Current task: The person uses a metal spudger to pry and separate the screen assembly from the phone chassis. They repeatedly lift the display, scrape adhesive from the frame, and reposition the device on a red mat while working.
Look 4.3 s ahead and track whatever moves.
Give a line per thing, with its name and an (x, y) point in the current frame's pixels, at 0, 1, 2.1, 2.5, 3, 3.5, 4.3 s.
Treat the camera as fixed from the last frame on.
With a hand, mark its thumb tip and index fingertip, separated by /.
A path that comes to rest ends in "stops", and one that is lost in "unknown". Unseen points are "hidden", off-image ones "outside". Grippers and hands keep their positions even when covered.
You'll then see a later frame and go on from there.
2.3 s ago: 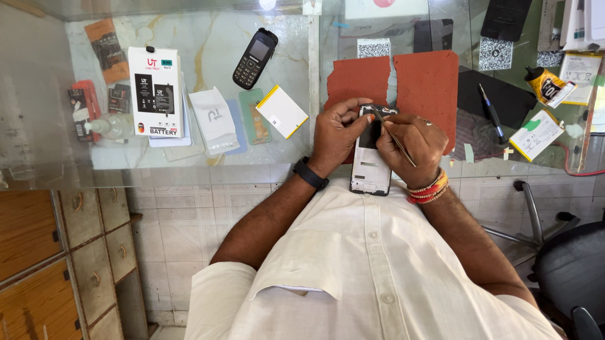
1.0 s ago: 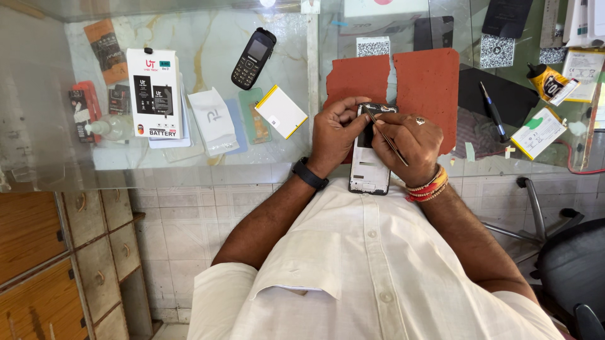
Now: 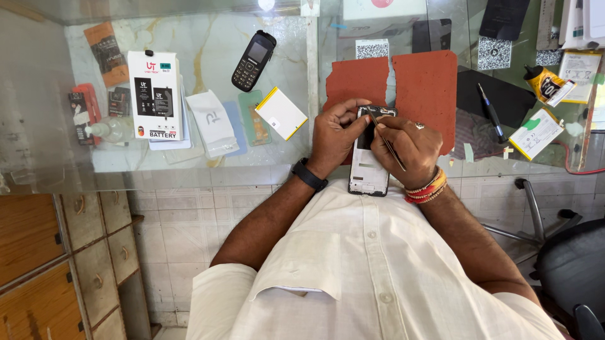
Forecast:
metal spudger: (389, 146) (414, 128) (367, 124) (463, 71) (418, 129) (416, 122) (411, 127)
right hand: (375, 127)/(382, 128) (398, 114)/(405, 116) (378, 107)/(383, 101) (445, 86)/(445, 94) (392, 119)/(395, 113) (390, 113)/(395, 110) (387, 120)/(391, 116)

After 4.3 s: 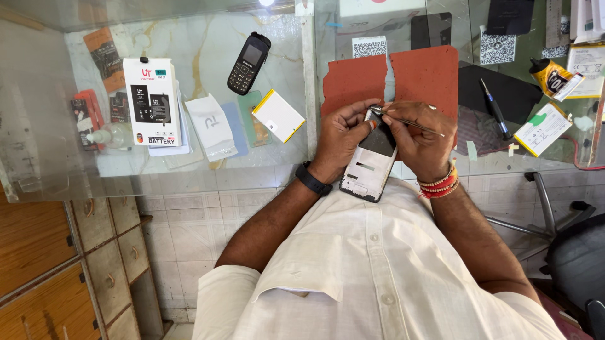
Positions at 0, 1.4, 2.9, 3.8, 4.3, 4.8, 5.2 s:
metal spudger: (411, 123) (412, 146) (413, 137) (418, 122) (414, 137) (416, 128) (417, 128)
left hand: (373, 123)/(380, 103) (372, 127)/(379, 103) (376, 136)/(383, 103) stops
right hand: (387, 116)/(390, 112) (381, 127)/(389, 128) (387, 126)/(388, 126) (393, 116)/(395, 114) (390, 125)/(389, 126) (394, 115)/(399, 118) (394, 114)/(399, 116)

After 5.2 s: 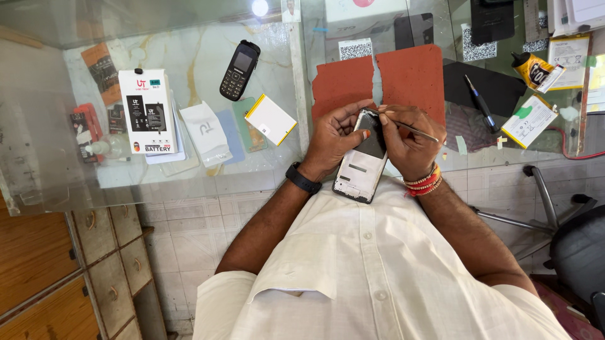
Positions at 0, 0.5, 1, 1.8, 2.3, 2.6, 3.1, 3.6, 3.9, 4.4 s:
metal spudger: (406, 127) (406, 128) (406, 146) (402, 149) (409, 132) (413, 126) (407, 139) (402, 132) (401, 132) (411, 117)
left hand: (367, 133)/(371, 102) (365, 132)/(371, 102) (367, 145)/(371, 103) stops
right hand: (383, 115)/(389, 116) (376, 124)/(380, 122) (377, 136)/(378, 138) (375, 136)/(378, 137) (381, 129)/(382, 132) (381, 127)/(384, 129) (376, 132)/(377, 136) (373, 132)/(377, 133) (374, 131)/(376, 132) (376, 127)/(379, 131)

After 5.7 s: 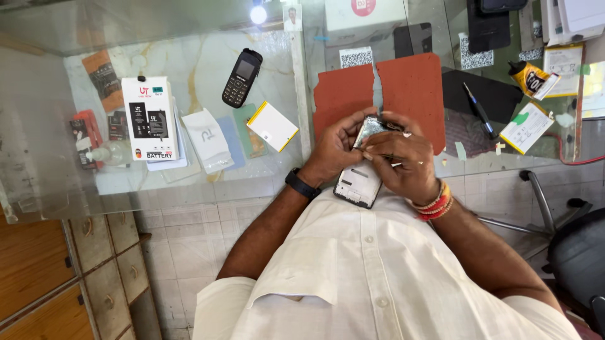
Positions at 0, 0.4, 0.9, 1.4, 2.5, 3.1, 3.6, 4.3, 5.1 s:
smartphone chassis with exposed silver and black frame: (367, 162) (363, 161) (375, 155) (368, 150) (335, 126) (330, 125) (329, 125) (334, 121) (335, 120)
metal spudger: (399, 159) (405, 122) (442, 93) hidden (414, 118) (402, 163) (396, 171) (404, 159) (404, 156)
left hand: (369, 152)/(374, 109) (366, 152)/(370, 110) (371, 152)/(380, 98) (373, 152)/(403, 100) (354, 147)/(344, 126) (356, 143)/(326, 120) (357, 151)/(298, 109) (356, 148)/(307, 104) (358, 148)/(309, 104)
right hand: (375, 138)/(379, 144) (374, 132)/(376, 135) (437, 94)/(430, 96) (397, 136)/(401, 122) (412, 131)/(406, 132) (373, 150)/(383, 147) (376, 159)/(382, 157) (378, 153)/(381, 151) (378, 149)/(380, 149)

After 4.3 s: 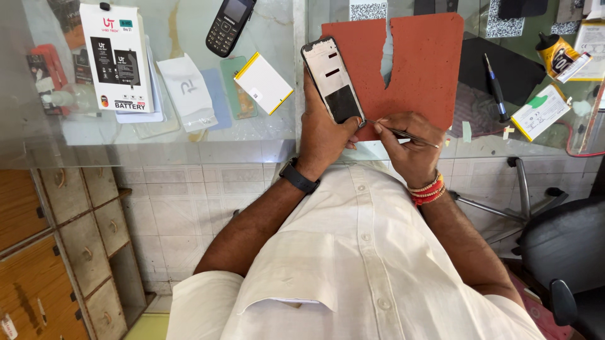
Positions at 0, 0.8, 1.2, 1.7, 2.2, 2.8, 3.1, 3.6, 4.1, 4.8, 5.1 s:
metal spudger: (406, 135) (406, 132) (406, 132) (406, 128) (406, 127) (398, 140) (397, 141) (396, 144) (394, 146) (387, 140) (385, 124)
right hand: (378, 126)/(382, 124) (379, 121)/(382, 121) (378, 120)/(382, 121) (379, 115)/(383, 116) (377, 112)/(383, 113) (374, 117)/(384, 124) (373, 118)/(383, 125) (371, 120)/(382, 127) (371, 121)/(382, 127) (367, 112)/(376, 119) (365, 99)/(373, 107)

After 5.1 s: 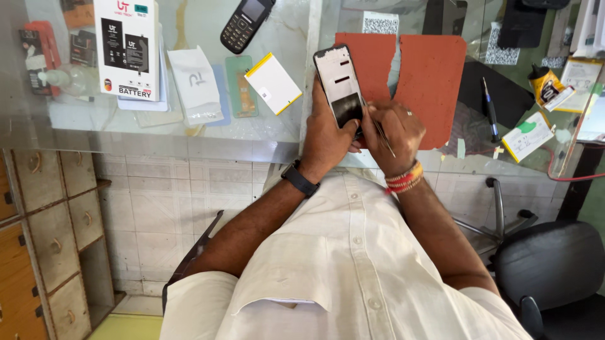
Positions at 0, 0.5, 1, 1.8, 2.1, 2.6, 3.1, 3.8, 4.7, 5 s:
smartphone chassis with exposed silver and black frame: (340, 90) (344, 91) (345, 92) (348, 91) (350, 90) (349, 90) (349, 90) (350, 93) (353, 89) (354, 89)
metal spudger: (383, 135) (388, 144) (389, 138) (390, 132) (385, 92) (407, 125) (416, 123) (407, 114) (409, 89) (417, 119)
left hand: (353, 117)/(314, 63) (356, 122)/(319, 69) (358, 122)/(320, 68) (359, 125)/(319, 71) (360, 124)/(324, 74) (363, 121)/(323, 69) (362, 122)/(321, 66) (359, 129)/(323, 79) (364, 121)/(325, 69) (364, 120)/(325, 67)
right hand: (366, 109)/(373, 117) (369, 114)/(377, 121) (369, 107)/(377, 116) (372, 102)/(377, 113) (363, 68)/(371, 83) (379, 105)/(386, 109) (384, 108)/(391, 111) (379, 100)/(387, 104) (380, 80)/(388, 84) (386, 106)/(394, 110)

